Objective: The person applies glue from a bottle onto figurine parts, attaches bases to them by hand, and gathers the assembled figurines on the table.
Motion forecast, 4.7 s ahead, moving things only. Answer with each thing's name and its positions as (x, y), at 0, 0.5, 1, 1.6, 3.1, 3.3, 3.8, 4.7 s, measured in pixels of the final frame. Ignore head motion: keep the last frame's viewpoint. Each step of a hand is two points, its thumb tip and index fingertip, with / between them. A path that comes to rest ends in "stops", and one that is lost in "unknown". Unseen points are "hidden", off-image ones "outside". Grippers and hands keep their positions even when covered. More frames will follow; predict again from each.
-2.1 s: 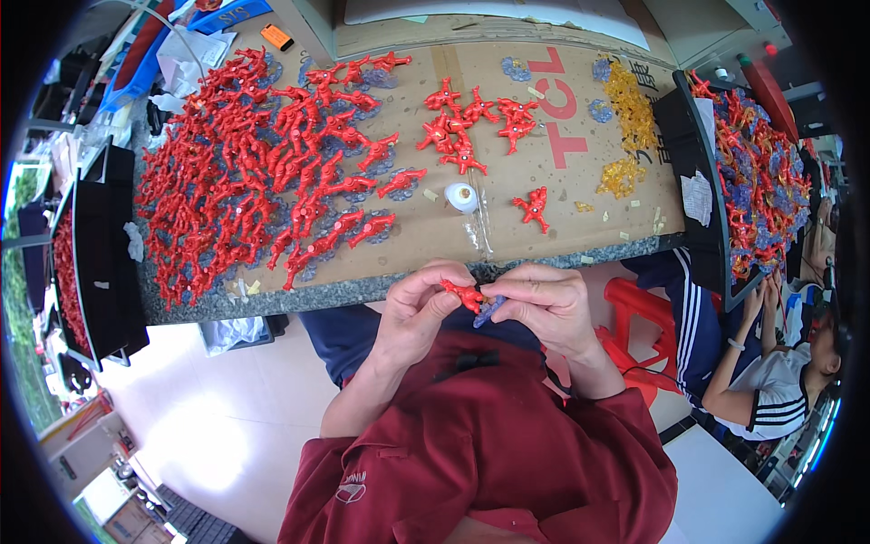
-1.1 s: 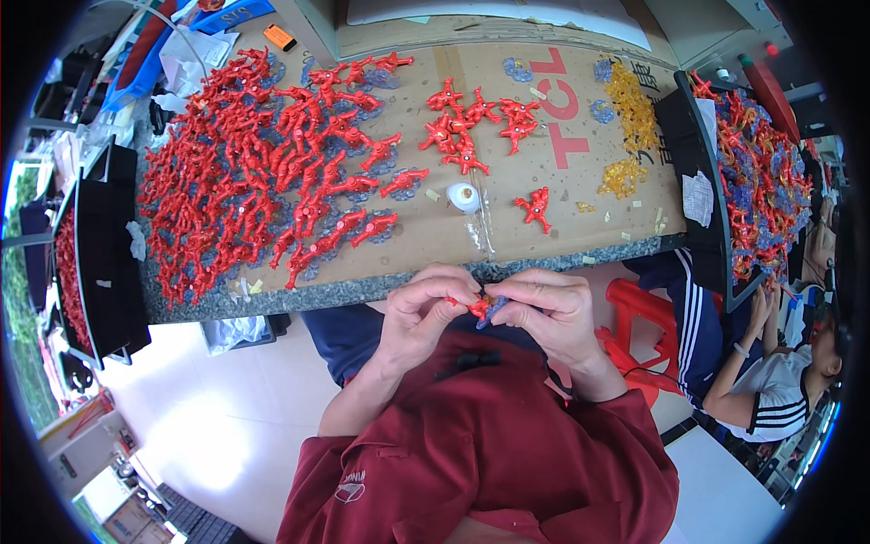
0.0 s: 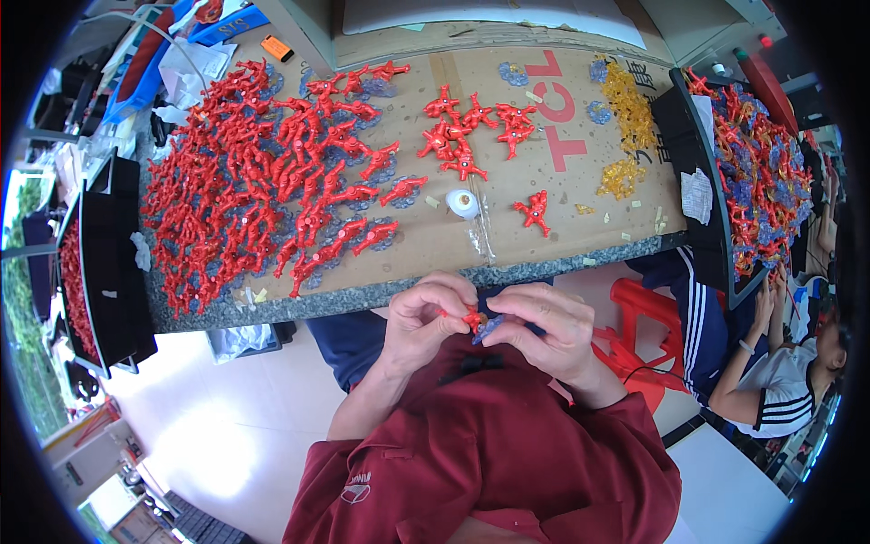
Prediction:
white glue bottle: (462, 204) (462, 204) (462, 204) (462, 204) (539, 312) (549, 314) (560, 266) (517, 195)
red figurine: (469, 320) (468, 325) (463, 332) (437, 224) (419, 232) stops
translucent blue base: (487, 329) (477, 343) (475, 349) hidden (416, 230) stops
red figurine: (533, 211) (533, 211) (533, 211) hidden (453, 289) (457, 288) stops
translucent blue base: (598, 113) (598, 113) (598, 113) (598, 113) (598, 113) (598, 113) (598, 113) (601, 135)
left hand: (468, 325)/(464, 312) (468, 335)/(453, 328) (460, 343)/(451, 336) (437, 243)/(431, 218) (434, 290)/(451, 255) (437, 290)/(458, 253) stops
right hand: (493, 331)/(495, 300) (477, 350)/(489, 329) (475, 359)/(484, 333) (478, 219)/(493, 185) (514, 324)/(527, 284) (521, 324)/(534, 285) (534, 280)/(545, 244) (605, 130)/(602, 114)

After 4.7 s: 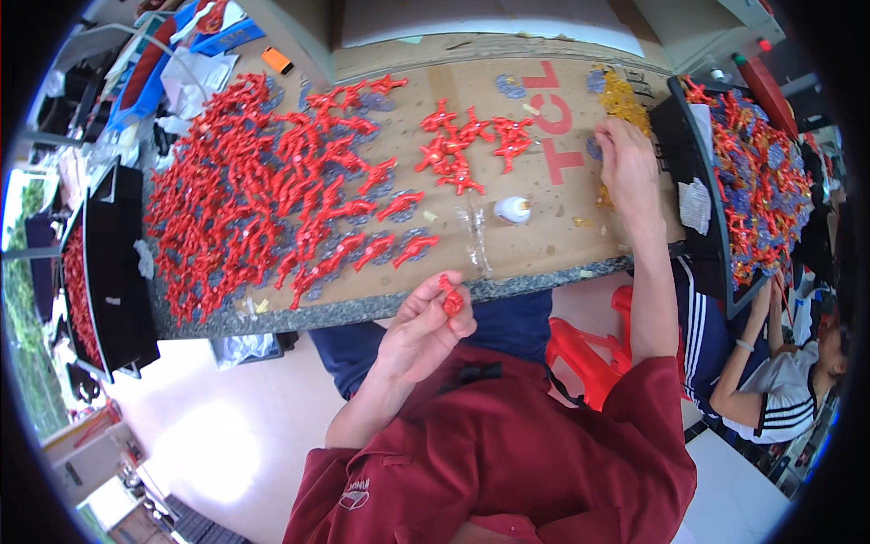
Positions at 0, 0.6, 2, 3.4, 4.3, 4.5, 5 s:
white glue bottle: (513, 209) (513, 209) (513, 209) (513, 209) (536, 217) (567, 211) (506, 260)
red figurine: (450, 298) (454, 311) (472, 323) (466, 340) hidden hidden hidden
translucent blue base: (595, 147) (588, 170) (496, 333) (484, 351) hidden hidden hidden
red figurine: (434, 154) (434, 154) (434, 154) (434, 154) (474, 154) (486, 155) (451, 319)
left hand: (434, 305)/(454, 273) (432, 313)/(456, 288) (468, 332)/(460, 318) (465, 345)/(461, 341) (439, 156)/(426, 140) (499, 181)/(481, 153) (455, 320)/(450, 297)
right hand: (600, 141)/(597, 125) (598, 169)/(594, 159) (496, 338)/(493, 311) (487, 350)/(491, 326) (522, 222)/(529, 200) (554, 212)/(564, 183) (504, 246)/(488, 252)

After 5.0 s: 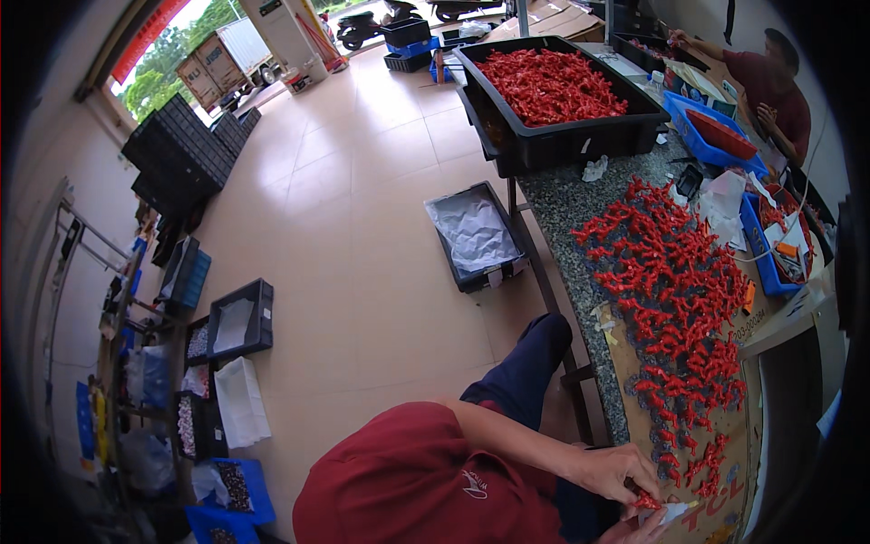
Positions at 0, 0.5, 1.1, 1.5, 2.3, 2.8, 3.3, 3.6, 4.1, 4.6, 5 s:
white glue bottle: (666, 515) (645, 521) (633, 527) (634, 528) (681, 504) stops
red figurine: (646, 502) (634, 453) (630, 470) (630, 469) (632, 481) (629, 494) (626, 518) (627, 510) (620, 510) (614, 511) (611, 509)
translucent blue base: (731, 471) (731, 471) (731, 471) (731, 471) (731, 471) (729, 474) (637, 534) (627, 522) (606, 527) (600, 525) (597, 522)
left hand: (636, 502)/(653, 495) (626, 452)/(644, 443) (623, 463)/(638, 463) (624, 462)/(638, 463) (622, 478)/(636, 474) (622, 489)/(633, 486) (620, 514)/(628, 514) (621, 507)/(629, 505) (607, 511)/(622, 503) (603, 512)/(612, 506) (603, 511)/(608, 506)
right hand: (665, 510)/(654, 501) (632, 517)/(654, 511) (610, 519)/(639, 514) (613, 520)/(638, 516) (671, 509)/(684, 507) (733, 474)/(740, 470) (634, 538)/(647, 528) (619, 530)/(634, 523) (608, 531)/(620, 523) (598, 526)/(614, 521) (597, 523)/(614, 522)

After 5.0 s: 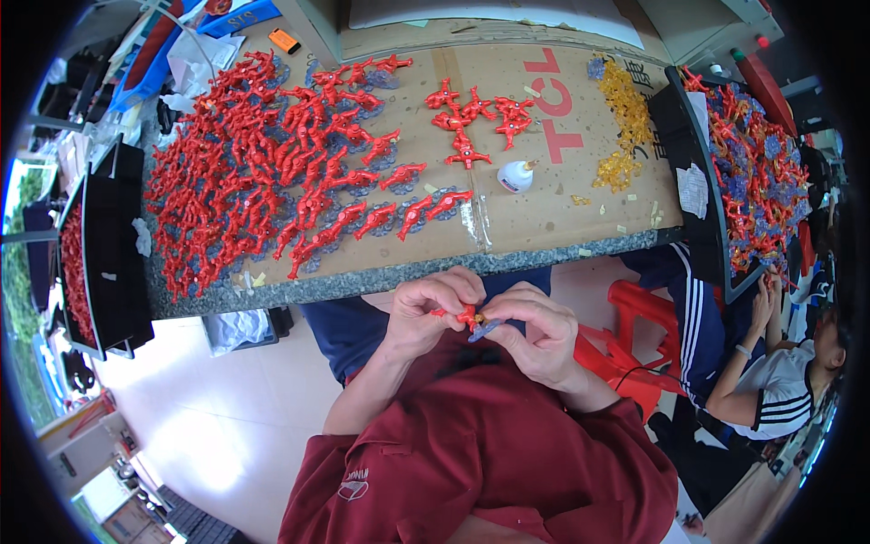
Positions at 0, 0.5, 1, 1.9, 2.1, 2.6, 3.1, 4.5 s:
white glue bottle: (515, 175) (515, 175) (515, 175) (571, 193) (588, 204) (534, 267) (506, 313) (519, 280)
red figurine: (464, 316) (468, 329) (463, 249) hidden hidden (414, 133) stops
translucent blue base: (484, 329) (484, 341) (491, 246) hidden hidden (417, 141) stops
red figurine: (466, 154) (466, 154) (466, 154) hidden hidden (444, 282) (423, 287) (417, 284)
left hand: (463, 327)/(456, 321) (471, 336)/(464, 329) (461, 251)/(467, 237) (467, 167)/(476, 159) (480, 156)/(499, 140) (422, 281)/(432, 251) (405, 287)/(421, 272) (402, 285)/(423, 263)
right hand: (485, 330)/(490, 310) (483, 341)/(488, 324) (534, 253)/(544, 220) (555, 208)/(566, 178) (567, 215)/(576, 187) (514, 285)/(524, 239) (488, 324)/(498, 282) (510, 285)/(519, 244)

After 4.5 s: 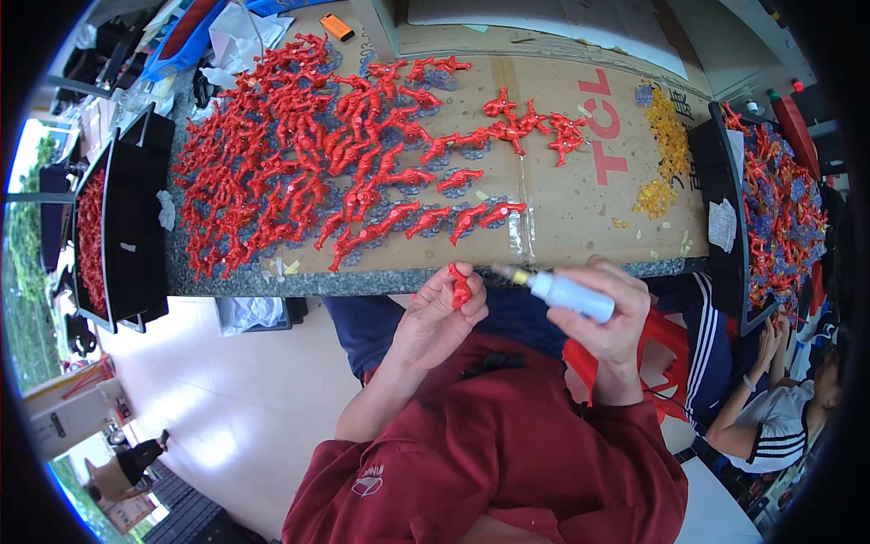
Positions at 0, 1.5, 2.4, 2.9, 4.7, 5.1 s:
white glue bottle: (571, 295) (562, 181) stops
red figurine: (459, 288) (464, 293) (495, 293) (499, 316) (490, 328) (489, 325)
translucent blue base: (644, 95) (644, 95) (529, 301) (526, 307) (504, 345) (493, 343)
left hand: (445, 288)/(467, 268) (454, 295)/(465, 279) (479, 296)/(495, 281) (485, 316)/(497, 299) (492, 339)/(487, 327) (483, 327)/(475, 325)
right hand: (552, 298)/(566, 260) (623, 136)/(629, 121) (526, 322)/(537, 291) (548, 293)/(529, 281) (504, 355)/(519, 330) (494, 353)/(511, 330)

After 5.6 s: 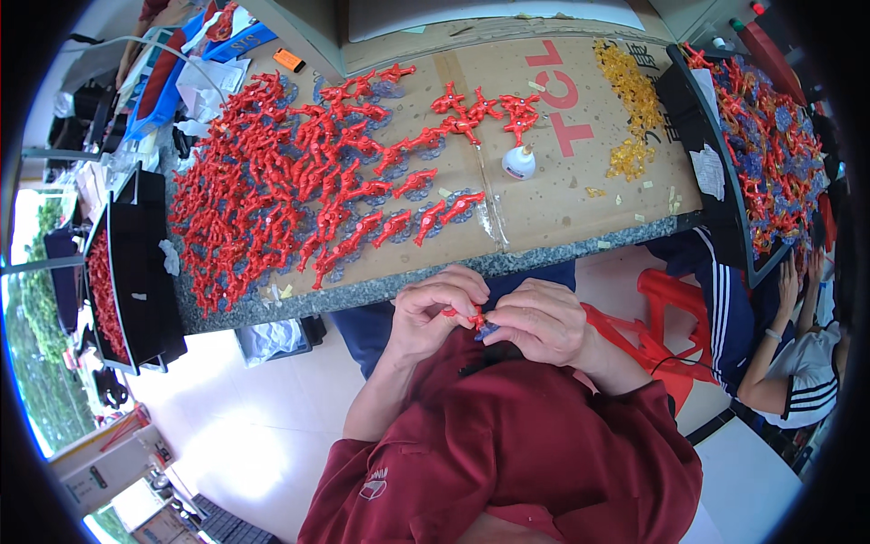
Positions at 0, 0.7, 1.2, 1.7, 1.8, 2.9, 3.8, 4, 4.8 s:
white glue bottle: (518, 163) (518, 163) (518, 163) (522, 153) (539, 144) (299, 60) (292, 74) stops
red figurine: (470, 318) (524, 235) (472, 203) (425, 177) stops
red figurine with blue base: (394, 73) (394, 73) (394, 73) (394, 73) (394, 73) (394, 73) (394, 73) (394, 73) (415, 91)
left hand: (476, 320)/(470, 317) (509, 243)/(513, 225) (466, 157)/(446, 126) (461, 209)/(448, 182) (441, 289)/(437, 278) unknown
right hand: (488, 341)/(496, 313) (551, 248)/(555, 225) (567, 221)/(574, 199) (519, 168)/(524, 139) (531, 160)/(537, 137) (293, 70)/(303, 60) (300, 73)/(314, 57) (405, 63)/(392, 52) (426, 118)/(408, 88)

